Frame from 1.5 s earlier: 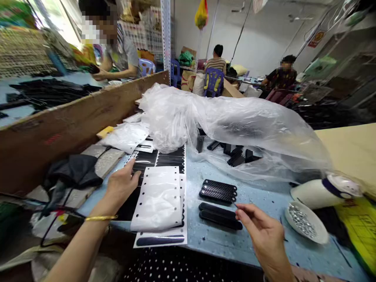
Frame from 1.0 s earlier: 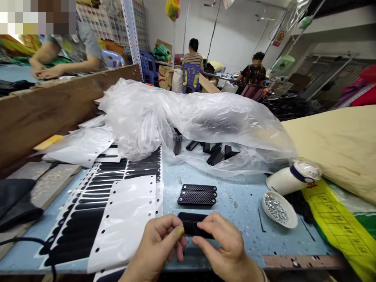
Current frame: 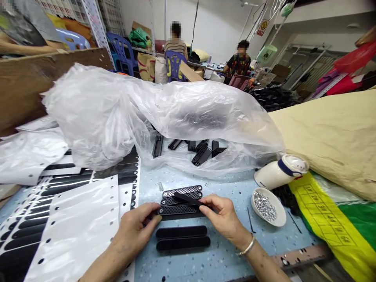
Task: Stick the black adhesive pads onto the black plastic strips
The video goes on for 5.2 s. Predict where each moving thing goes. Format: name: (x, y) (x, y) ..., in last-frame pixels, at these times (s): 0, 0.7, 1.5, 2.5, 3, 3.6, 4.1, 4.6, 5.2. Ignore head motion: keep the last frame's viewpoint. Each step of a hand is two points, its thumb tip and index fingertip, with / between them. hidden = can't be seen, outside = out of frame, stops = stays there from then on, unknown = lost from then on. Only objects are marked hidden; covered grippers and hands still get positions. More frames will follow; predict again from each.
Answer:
black plastic strip: (180, 211) (178, 218) (176, 218) (177, 215) (178, 215) (183, 214) (181, 216) (182, 215) (176, 220)
black adhesive pad: (191, 201) (177, 214) (175, 214) (177, 212) (177, 211) (183, 211) (180, 212) (181, 212) (173, 221)
left hand: (158, 215)/(162, 209) (159, 220)/(164, 215) (159, 220)/(164, 215) (158, 218)/(166, 213) (158, 218)/(166, 213) (158, 218)/(165, 212) (159, 219)/(167, 214) (158, 219)/(167, 215) (156, 226)/(166, 222)
right hand: (202, 207)/(199, 205) (196, 214)/(190, 211) (193, 214)/(188, 212) (193, 213)/(187, 211) (193, 213)/(187, 209) (199, 219)/(198, 203) (190, 209)/(193, 214) (204, 202)/(200, 205) (185, 210)/(189, 217)

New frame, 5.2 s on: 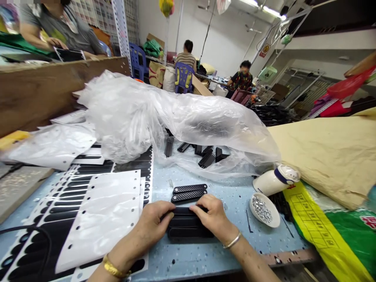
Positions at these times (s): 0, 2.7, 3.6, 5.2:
black adhesive pad: hidden outside outside (172, 265)
sheet of black adhesive pads: (136, 166) (130, 222) (133, 221) (119, 206)
left hand: (172, 214)/(179, 212) outside outside (175, 249)/(169, 266)

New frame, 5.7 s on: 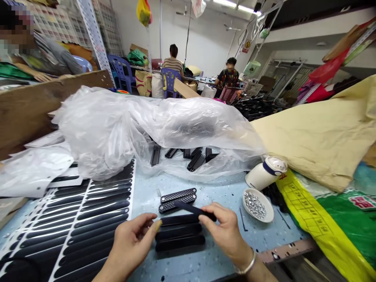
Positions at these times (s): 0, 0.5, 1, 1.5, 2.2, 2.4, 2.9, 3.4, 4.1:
black plastic strip: (176, 204) (176, 204) (178, 212) (176, 213) (174, 214) (175, 214) (176, 213) (179, 213) (178, 219)
black adhesive pad: (194, 210) (197, 206) (194, 206) (176, 211) (174, 211) (175, 211) (176, 210) (179, 211) (178, 217)
sheet of black adhesive pads: (97, 223) (97, 223) (97, 223) (97, 223) (97, 223) (97, 223) (97, 223) (97, 223) (96, 240)
left hand: (161, 222)/(160, 224) (161, 217)/(160, 221) (159, 214)/(164, 207) (158, 215)/(164, 212) (158, 215)/(164, 209) (159, 214)/(165, 211) (159, 214)/(166, 212) (158, 214)/(165, 213) outside
right hand: (202, 217)/(198, 215) (201, 209)/(197, 208) (200, 208)/(197, 206) (189, 211)/(183, 207) (187, 210)/(181, 207) (186, 210)/(181, 207) (187, 211)/(181, 205) (191, 214)/(188, 201) outside

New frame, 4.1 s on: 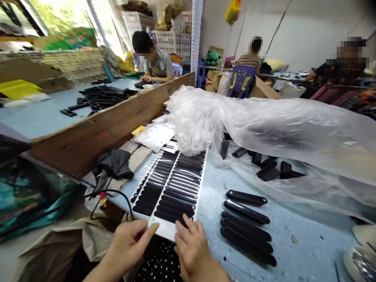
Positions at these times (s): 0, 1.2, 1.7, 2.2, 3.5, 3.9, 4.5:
black adhesive pad: (172, 219) (170, 219) (221, 197) (242, 227) hidden hidden (246, 192)
sheet of black adhesive pads: (181, 190) (183, 191) (182, 195) (183, 181) stops
left hand: (160, 224)/(145, 245) (173, 236)/(177, 239) (157, 235)/(151, 225) (238, 211)/(228, 218) unknown
right hand: (178, 250)/(174, 241) (173, 238)/(167, 232) (217, 198)/(214, 195) (247, 239)/(244, 225) unknown

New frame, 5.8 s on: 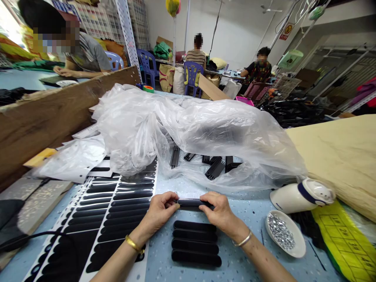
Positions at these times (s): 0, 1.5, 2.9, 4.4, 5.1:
black plastic strip: (193, 205) (192, 205) (195, 205) (196, 220) (196, 216)
black adhesive pad: (193, 202) (192, 202) (195, 202) (196, 218) (196, 214)
left hand: (179, 204)/(181, 202) (178, 205)/(180, 196) (181, 199)/(182, 201) (185, 252)/(187, 207) (173, 255)/(179, 207)
right hand: (201, 205)/(198, 202) (201, 205)/(198, 204) (204, 204)/(200, 197) (217, 225)/(211, 212) (221, 232)/(214, 237)

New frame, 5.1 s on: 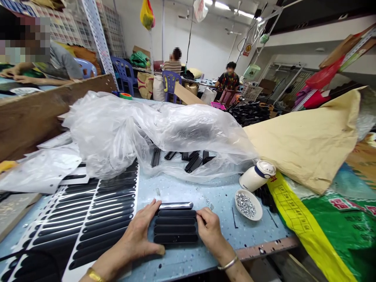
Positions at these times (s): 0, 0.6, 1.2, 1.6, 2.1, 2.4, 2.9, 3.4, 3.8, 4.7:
black plastic strip: (176, 207) (176, 218) (170, 211) (170, 213) (161, 193) (167, 201) stops
black plastic strip: (176, 214) (175, 225) (170, 219) (166, 207) (166, 207) (166, 207) (168, 212) (166, 207) stops
black plastic strip: (176, 222) (174, 234) (170, 233) (171, 233) (171, 226) (171, 226) (171, 226) (172, 226) (168, 220) (166, 214)
black plastic strip: (176, 230) (174, 241) (171, 233) (170, 233) (173, 230) (172, 235) (170, 235) (170, 235) (172, 236) (166, 223)
black plastic strip: (176, 239) (174, 255) (170, 253) (170, 253) (171, 254) (171, 254) (171, 254) (171, 254) (171, 254) (168, 233)
black adhesive pad: (176, 221) (174, 232) (170, 226) hidden hidden hidden hidden hidden hidden hidden
black adhesive pad: (176, 213) (175, 224) (170, 217) hidden hidden hidden hidden hidden hidden hidden
black adhesive pad: (176, 205) (176, 216) (170, 209) hidden hidden hidden hidden hidden hidden hidden
left hand: (156, 247)/(160, 201) (155, 245)/(164, 209) (154, 211)/(153, 239) (157, 214)/(143, 237) (146, 199)/(153, 198) (151, 205)/(157, 203) (148, 222)/(158, 217) (150, 224)/(146, 225) (151, 226)/(152, 225) (144, 244)/(147, 244)
right hand: (198, 215)/(192, 221) (190, 269)/(196, 217) (187, 203)/(192, 233) (182, 220)/(192, 237) (187, 229)/(188, 227) (187, 216)/(188, 221) (190, 210)/(182, 209) (188, 208)/(190, 208) (197, 234)/(189, 225) (188, 236)/(187, 228)

